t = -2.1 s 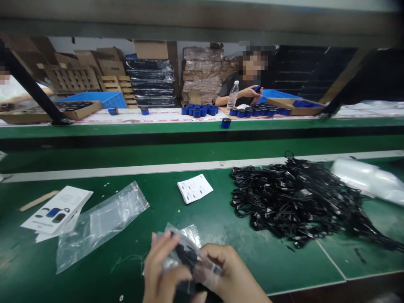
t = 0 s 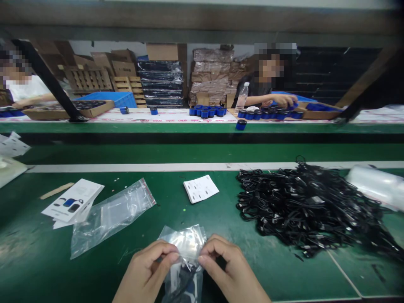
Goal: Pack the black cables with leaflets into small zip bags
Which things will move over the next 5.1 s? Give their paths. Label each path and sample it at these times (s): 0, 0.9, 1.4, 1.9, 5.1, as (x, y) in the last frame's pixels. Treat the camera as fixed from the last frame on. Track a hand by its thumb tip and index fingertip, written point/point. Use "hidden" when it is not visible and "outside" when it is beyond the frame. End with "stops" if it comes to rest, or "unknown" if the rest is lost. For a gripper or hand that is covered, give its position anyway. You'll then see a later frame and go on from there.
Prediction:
small zip bag with black cable and leaflet: (183, 279) (180, 293) outside hidden hidden
stack of small clear zip bags: (184, 242) (184, 242) (184, 242) (182, 257) (190, 245)
left hand: (177, 250)/(179, 261) (179, 258)/(180, 273) outside (166, 273)/(175, 254) unknown
right hand: (201, 254)/(202, 265) (189, 269)/(192, 285) unknown

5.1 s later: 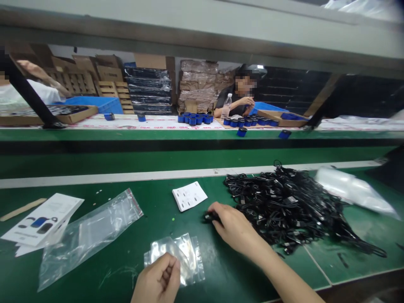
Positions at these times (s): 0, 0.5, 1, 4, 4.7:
coiled black cable: (211, 217) (209, 216) (208, 214) (208, 214) (193, 260)
small folded white leaflet: (189, 195) (185, 194) (188, 193) (156, 260) (157, 257)
right hand: (216, 220)/(210, 212) (174, 207)/(180, 183) (187, 189)/(189, 196) (191, 266)/(180, 266) (198, 258)/(202, 252)

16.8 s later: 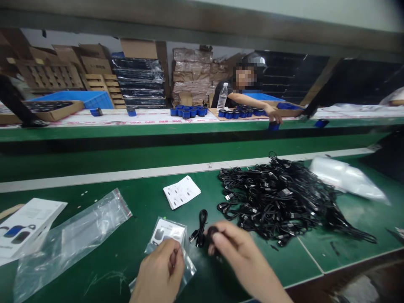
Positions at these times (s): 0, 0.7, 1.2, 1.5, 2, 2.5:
small clear zip bag: (167, 238) (164, 244) (162, 245) (163, 245) (160, 243) (169, 259)
small folded white leaflet: (167, 236) (160, 241) (160, 242) (158, 241) (155, 239) (160, 253)
coiled black cable: (213, 239) (193, 257) (180, 252) (185, 255) (175, 255) (169, 259)
left hand: (177, 250)/(178, 265) (176, 257)/(177, 263) (175, 260)/(179, 261) (170, 258)/(177, 261) (166, 260)/(173, 266) (174, 280)/(179, 291)
right hand: (211, 231)/(204, 239) (192, 249)/(191, 258) (188, 250)/(181, 252) (184, 263)/(191, 250) (177, 269)/(174, 253) (178, 264)/(181, 268)

